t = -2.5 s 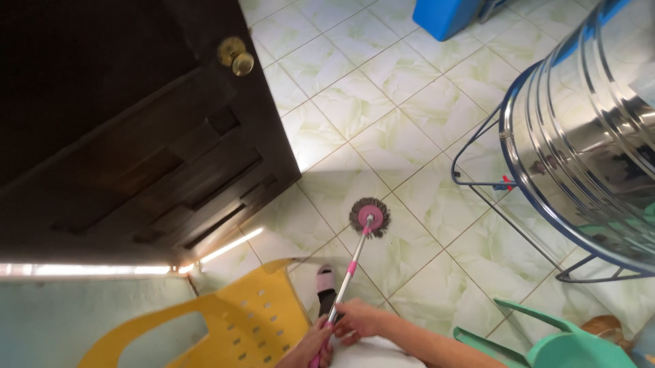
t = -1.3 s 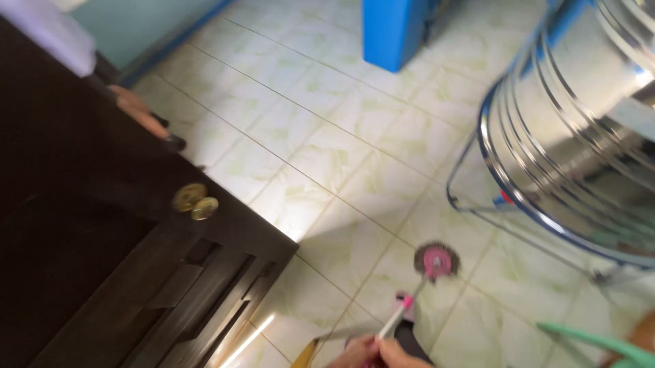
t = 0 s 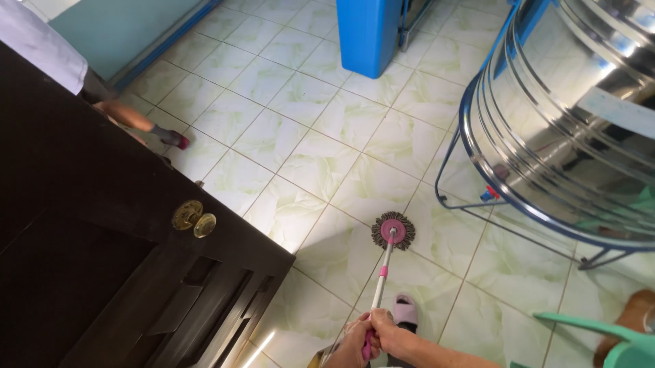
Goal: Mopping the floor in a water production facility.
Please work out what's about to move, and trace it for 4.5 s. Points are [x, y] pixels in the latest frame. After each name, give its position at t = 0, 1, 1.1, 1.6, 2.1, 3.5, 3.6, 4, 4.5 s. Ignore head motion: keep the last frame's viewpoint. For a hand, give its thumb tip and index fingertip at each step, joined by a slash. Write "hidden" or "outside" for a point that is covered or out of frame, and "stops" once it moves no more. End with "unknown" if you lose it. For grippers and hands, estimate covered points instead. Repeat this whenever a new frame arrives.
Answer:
pink spin mop with metal handle: [384, 272] [391, 298] [380, 317] [379, 313] [426, 363] [328, 265] [344, 279] [415, 355] [370, 341]
left hand: [375, 321]/[377, 309] [416, 346]/[419, 349] [408, 365]/[413, 366] [412, 355]/[413, 352] outside [373, 305]/[374, 301] [392, 314]/[397, 313] [485, 360]/[494, 361] [427, 340]/[431, 342]
right hand: [351, 330]/[346, 336] [409, 321]/[409, 332] [403, 325]/[403, 335] [401, 340]/[406, 350] outside [371, 296]/[368, 289] [392, 312]/[387, 304] outside outside/[429, 367]

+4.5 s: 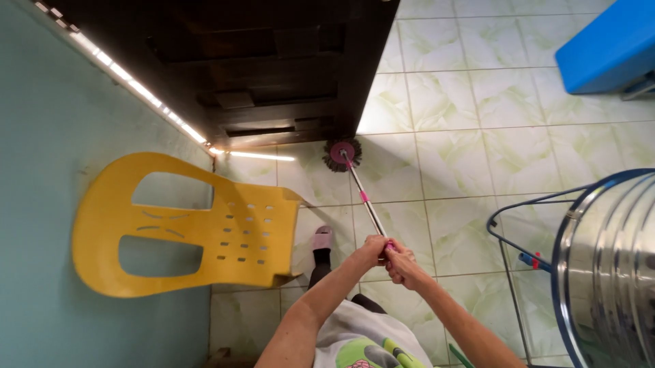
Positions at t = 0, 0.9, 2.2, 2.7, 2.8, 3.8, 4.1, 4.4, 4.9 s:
pink spin mop with metal handle: [364, 196] [317, 182] [300, 203] [286, 190] [308, 197] [449, 310] [467, 310] [456, 304] [387, 216]
yellow plastic chair: [213, 230] [213, 230] [213, 230] [200, 228] [198, 221] [371, 192] [445, 182] [459, 174] [447, 188]
left hand: [392, 241]/[392, 245] [361, 217]/[361, 223] [299, 238]/[301, 240] [114, 273]/[122, 268] [109, 258]/[119, 253] [417, 142]/[412, 135] [471, 126]/[478, 132] [448, 134]/[455, 142] [380, 224]/[391, 217]
right hand: [388, 249]/[385, 241] [360, 220]/[356, 210] [317, 216]/[321, 209] [351, 166]/[349, 179] [415, 183]/[406, 202] [509, 344]/[493, 352] [519, 356]/[508, 359] [487, 358]/[478, 359] [416, 240]/[412, 244]

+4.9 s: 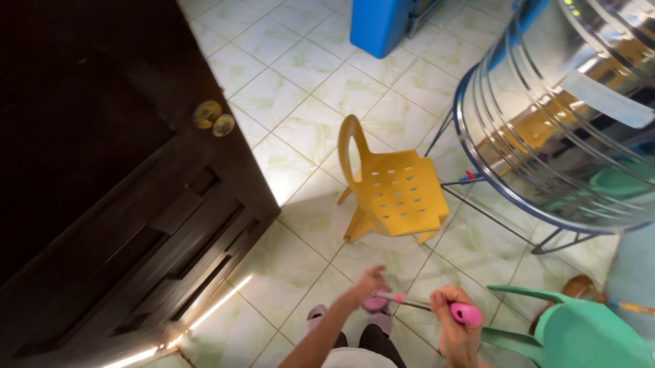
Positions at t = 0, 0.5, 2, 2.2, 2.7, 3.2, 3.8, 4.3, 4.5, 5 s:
pink spin mop with metal handle: [400, 298] [312, 315] [343, 331] [350, 336] [262, 335] [299, 338] outside outside outside outside
left hand: [384, 283]/[383, 266] [362, 308]/[358, 291] [385, 315]/[391, 321] [396, 323]/[402, 328] [300, 317]/[300, 325] [344, 318]/[346, 325] [338, 352]/[341, 347] [284, 365]/outside [325, 360]/[320, 367] [295, 354]/[295, 365]
right hand: [438, 297]/[439, 304] [379, 305]/[380, 310] [413, 353]/[404, 351] [422, 357]/[417, 360] [314, 342]/[319, 343] [366, 339]/[359, 331] outside outside outside outside

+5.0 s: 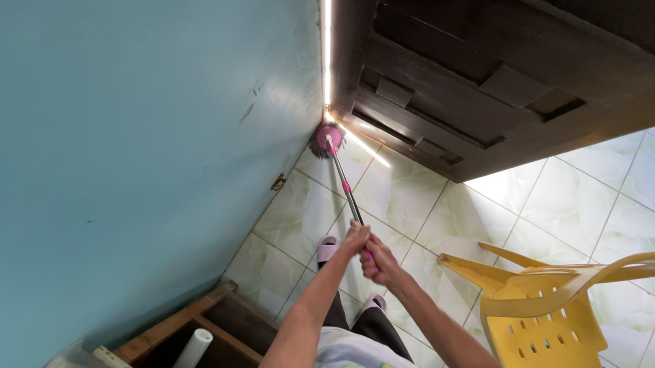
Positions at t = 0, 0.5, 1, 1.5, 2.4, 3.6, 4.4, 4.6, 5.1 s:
pink spin mop with metal handle: [346, 186] [348, 238] [340, 197] [397, 258] [441, 256] [337, 181] [347, 253] [358, 263] [337, 269]
left hand: [370, 225]/[357, 226] [386, 282]/[357, 269] [366, 239]/[342, 227] [421, 311]/[407, 303] [449, 320]/[431, 299] [347, 222]/[330, 205] [385, 272]/[361, 269] [408, 282]/[373, 281] [382, 279]/[352, 279]
right hand: [367, 242]/[363, 239] [389, 304]/[382, 297] [364, 254]/[358, 253] [429, 336]/[423, 321] [461, 340]/[457, 328] [344, 235]/[343, 235] [399, 300]/[391, 300] [424, 314]/[414, 306] [395, 318]/[388, 312]

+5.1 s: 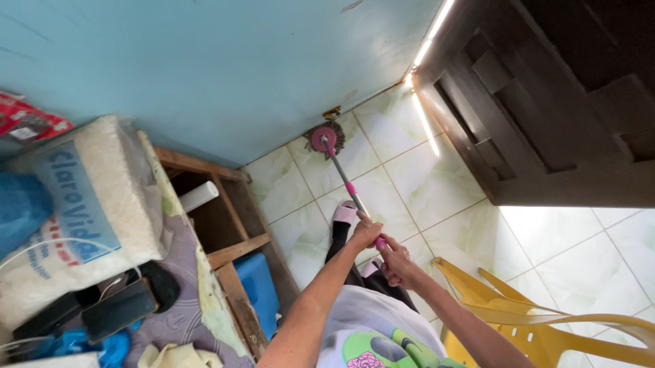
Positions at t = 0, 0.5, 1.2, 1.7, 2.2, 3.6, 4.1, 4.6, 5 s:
pink spin mop with metal handle: [350, 188] [331, 203] [299, 219] [307, 198] [330, 191] [330, 184] [430, 121] [420, 156] [418, 190]
left hand: [382, 224]/[355, 212] [371, 231]/[345, 224] [348, 239]/[322, 236] [353, 213]/[326, 212] [363, 222]/[346, 210] [364, 208]/[350, 199] [430, 162]/[426, 158] [418, 204]/[410, 194] [409, 236]/[401, 221]
right hand: [381, 242]/[376, 238] [370, 248]/[367, 244] [351, 256]/[345, 253] [365, 228]/[358, 220] [356, 248]/[357, 236] [370, 235]/[368, 225] [420, 174]/[425, 168] [420, 217]/[420, 210] [415, 248]/[414, 243]

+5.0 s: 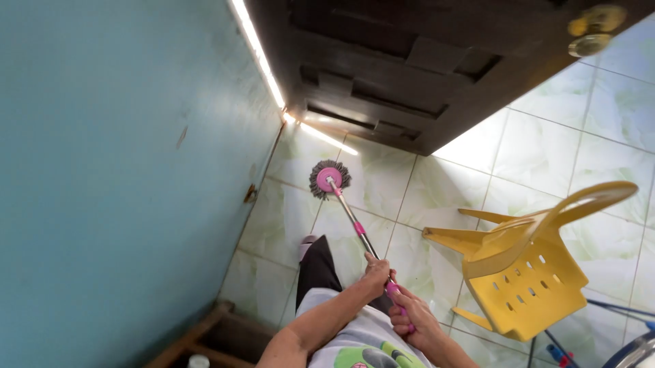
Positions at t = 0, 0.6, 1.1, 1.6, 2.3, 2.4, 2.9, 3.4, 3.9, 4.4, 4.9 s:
pink spin mop with metal handle: [359, 228] [353, 205] [403, 266] [404, 278] [317, 297] [325, 300] [415, 299] [352, 301] [351, 279] [315, 269] [374, 233]
left hand: [385, 263]/[370, 253] [363, 247]/[360, 248] [384, 310]/[386, 305] [378, 314]/[378, 310] [281, 322]/[278, 311] [284, 321]/[294, 301] [374, 311]/[376, 298] [283, 325]/[301, 339] [295, 300]/[298, 305] [262, 307]/[268, 310] [329, 266]/[338, 265]
right hand: [392, 290]/[390, 284] [361, 271]/[359, 265] [372, 319]/[372, 313] [374, 332]/[376, 325] [247, 330]/[258, 328] [251, 326]/[263, 327] [364, 312]/[371, 309] [282, 337]/[299, 337] [285, 303]/[300, 307] [251, 321]/[272, 319] [323, 266]/[335, 262]

